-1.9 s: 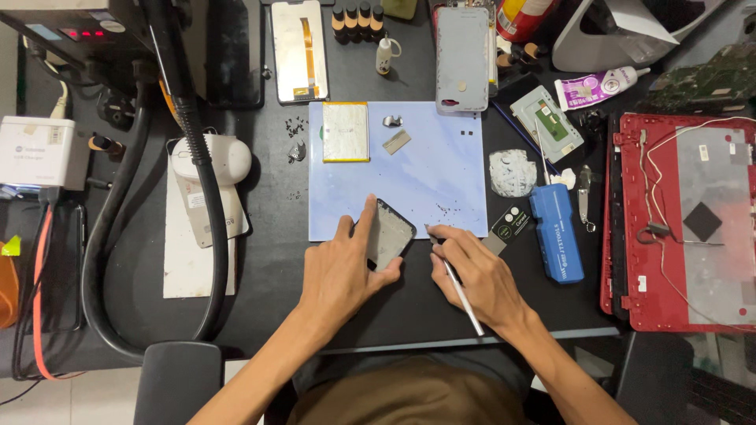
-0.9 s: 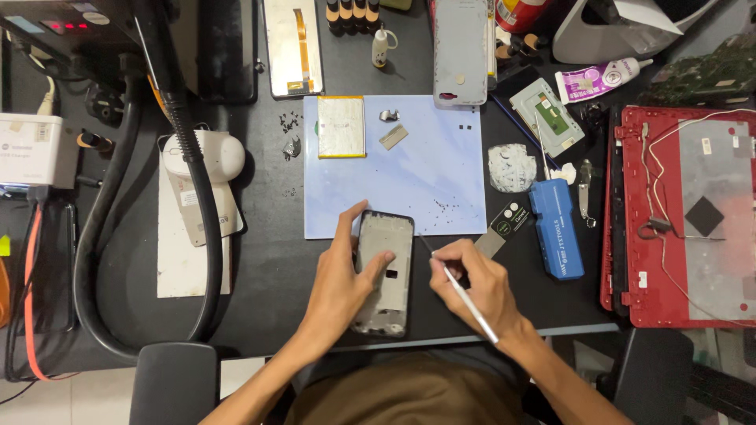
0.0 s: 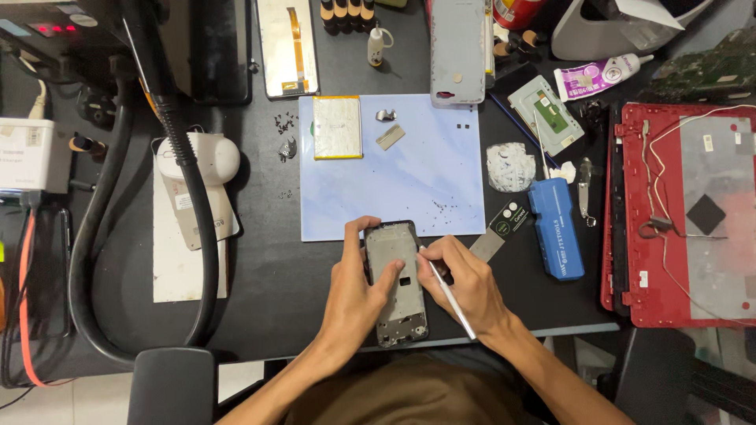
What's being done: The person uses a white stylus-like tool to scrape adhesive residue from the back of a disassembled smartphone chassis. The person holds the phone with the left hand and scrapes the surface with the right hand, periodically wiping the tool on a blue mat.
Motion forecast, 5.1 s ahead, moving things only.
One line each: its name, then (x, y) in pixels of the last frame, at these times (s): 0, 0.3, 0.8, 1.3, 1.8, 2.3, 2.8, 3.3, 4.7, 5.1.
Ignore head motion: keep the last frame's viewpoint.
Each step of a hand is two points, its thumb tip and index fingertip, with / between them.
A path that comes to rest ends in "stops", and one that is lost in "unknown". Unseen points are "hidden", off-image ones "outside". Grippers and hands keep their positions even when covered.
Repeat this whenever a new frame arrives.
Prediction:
gray smartphone chassis with black rim: (396, 283) (396, 283) (406, 300) (406, 346) (413, 339) (414, 315) (414, 283) (402, 274) (396, 268) (396, 267)
white stylus-like scraper tool: (445, 289) (443, 279) (496, 270) (479, 263) (503, 267) (485, 277) (470, 267) (489, 275) (462, 287) (458, 282)
left hand: (397, 263)/(375, 224) (396, 260)/(373, 222) (411, 281)/(413, 228) (413, 343)/(443, 268) (426, 332)/(445, 253) (433, 307)/(429, 227) (416, 315)/(409, 237) (411, 303)/(389, 227) (409, 299)/(384, 222) (406, 298)/(387, 222)
right hand: (419, 262)/(428, 256) (419, 257)/(427, 245) (462, 240)/(462, 233) (452, 239)/(452, 234) (467, 244)/(458, 237) (447, 259)/(448, 247) (444, 247)/(448, 240) (468, 241)/(460, 249) (435, 267)/(440, 254) (433, 265)/(437, 252)

